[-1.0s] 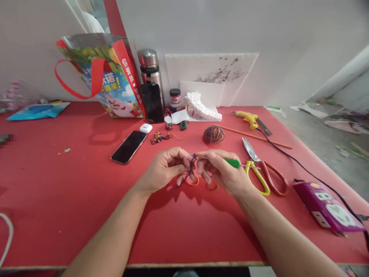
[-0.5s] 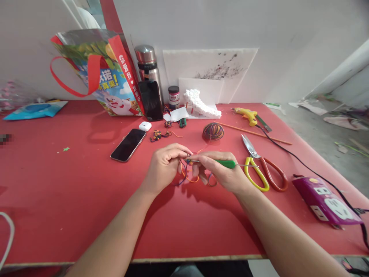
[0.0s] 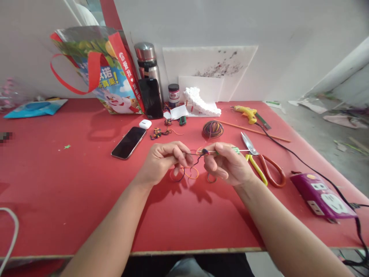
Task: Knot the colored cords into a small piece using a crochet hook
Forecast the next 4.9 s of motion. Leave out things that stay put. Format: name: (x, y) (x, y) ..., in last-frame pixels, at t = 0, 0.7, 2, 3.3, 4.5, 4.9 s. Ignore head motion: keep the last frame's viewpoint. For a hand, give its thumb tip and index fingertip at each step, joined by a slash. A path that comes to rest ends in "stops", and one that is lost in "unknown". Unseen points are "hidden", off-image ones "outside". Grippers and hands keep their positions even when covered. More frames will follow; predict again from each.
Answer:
green-handled crochet hook: (228, 151) (224, 165) (238, 168) (218, 175) (210, 178) (209, 177)
multicolored cord crochet piece: (199, 156) (185, 162) (194, 163) (186, 150) stops
left hand: (183, 159)/(184, 168) (189, 143)/(192, 143) (190, 151)/(202, 154) (192, 149)/(189, 137) (192, 147)/(187, 137) (191, 146)/(187, 138)
right hand: (214, 145)/(203, 153) (198, 160)/(190, 171) (206, 161)/(195, 170) (199, 164)/(194, 160) (197, 167)/(187, 160) (196, 167)/(185, 154)

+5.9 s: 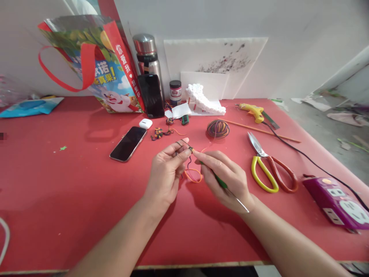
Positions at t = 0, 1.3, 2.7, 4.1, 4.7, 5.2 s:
green-handled crochet hook: (219, 180) (225, 180) (224, 158) (235, 156) (234, 159) (233, 158)
multicolored cord crochet piece: (190, 152) (190, 152) (203, 168) (197, 157) stops
left hand: (198, 150)/(189, 141) (190, 150)/(191, 134) (205, 167)/(211, 148) (202, 156)/(199, 140) (201, 153)/(194, 138) (206, 155)/(196, 139)
right hand: (204, 169)/(191, 154) (206, 165)/(195, 158) (217, 138)/(213, 158) (224, 142)/(214, 150) (223, 145)/(211, 152) (223, 144)/(210, 152)

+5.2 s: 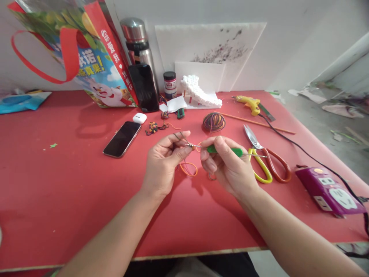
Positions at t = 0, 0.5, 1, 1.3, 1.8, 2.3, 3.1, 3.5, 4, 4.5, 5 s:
green-handled crochet hook: (226, 151) (230, 151) (232, 152) (232, 151) (231, 151) (229, 154) (226, 154) (230, 155) (232, 154) (234, 155) (234, 156)
left hand: (199, 148)/(189, 133) (195, 147)/(187, 130) (194, 147)/(187, 129) (197, 148)/(188, 130) (197, 149)/(190, 131) (202, 151)/(194, 136) (202, 153)/(195, 142) (198, 148)/(192, 137) (196, 146)/(188, 134) stops
right hand: (216, 136)/(204, 145) (217, 137)/(205, 145) (219, 138)/(207, 145) (220, 137)/(207, 144) (217, 138)/(206, 145) (215, 141)/(205, 147) (214, 141)/(204, 149) stops

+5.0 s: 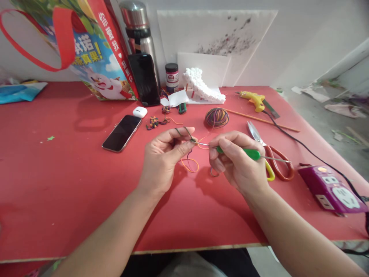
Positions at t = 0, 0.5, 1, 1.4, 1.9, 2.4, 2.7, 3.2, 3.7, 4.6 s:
green-handled crochet hook: (240, 152) (241, 151) (242, 153) (242, 153) (241, 153) (239, 152) (229, 148) (227, 148) (231, 153) (225, 150)
left hand: (202, 143)/(192, 130) (201, 142)/(193, 130) (199, 143)/(193, 135) (198, 144)/(194, 135) (198, 143)/(194, 136) (200, 145)/(197, 136) (201, 146)/(197, 135) (204, 144)/(198, 133) (206, 146)/(195, 126) (202, 145)/(197, 129)
right hand: (219, 139)/(213, 145) (220, 137)/(216, 144) (219, 139)/(213, 146) (218, 139)/(213, 146) (218, 140)/(212, 147) (216, 140)/(210, 146) (215, 138)/(210, 143) (212, 137)/(207, 142) (214, 147)/(205, 144) (211, 141)/(203, 141)

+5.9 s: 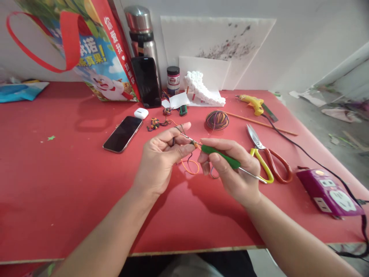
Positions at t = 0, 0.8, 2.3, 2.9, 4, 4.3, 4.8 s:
green-handled crochet hook: (221, 157) (242, 155) (229, 148) (227, 146) (212, 161) (211, 162) (210, 164)
multicolored cord crochet piece: (194, 145) (190, 153) (193, 147) (189, 144) (186, 142) (189, 143) (190, 143)
left hand: (202, 144)/(190, 138) (197, 152)/(198, 133) (205, 149)/(199, 131) (185, 146)/(197, 129) (189, 139)/(184, 125) (196, 140)/(188, 129) (199, 141)/(190, 129)
right hand: (210, 156)/(203, 142) (228, 155)/(217, 147) (223, 145)/(214, 141) (220, 142)/(212, 139) (199, 152)/(191, 144) (199, 155)/(190, 143) (198, 157)/(190, 144)

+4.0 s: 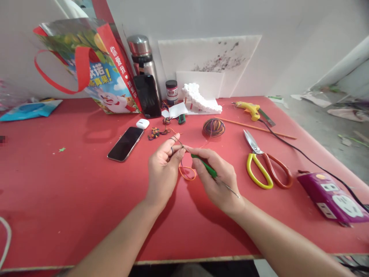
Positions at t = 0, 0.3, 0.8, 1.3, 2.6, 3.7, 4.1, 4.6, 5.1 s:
green-handled crochet hook: (206, 168) (206, 169) (204, 171) (211, 165) (230, 159) (216, 158) (207, 166) (220, 162) (231, 158)
multicolored cord crochet piece: (183, 150) (185, 151) (186, 151) (184, 150) (189, 164) (187, 152) (186, 151) (183, 153) (186, 160)
left hand: (186, 147)/(181, 134) (191, 148)/(184, 138) (193, 149)/(187, 138) (190, 149)/(187, 138) (195, 165)/(201, 159) (192, 152)/(186, 139) (196, 153)/(187, 143) (187, 154)/(185, 142) (190, 165)/(192, 152)
right hand: (195, 160)/(186, 152) (195, 162)/(185, 152) (194, 164)/(185, 152) (198, 163)/(190, 153) (217, 156)/(209, 157) (206, 154)/(198, 150) (197, 161)/(189, 152) (207, 158)/(199, 153) (215, 153)/(209, 155)

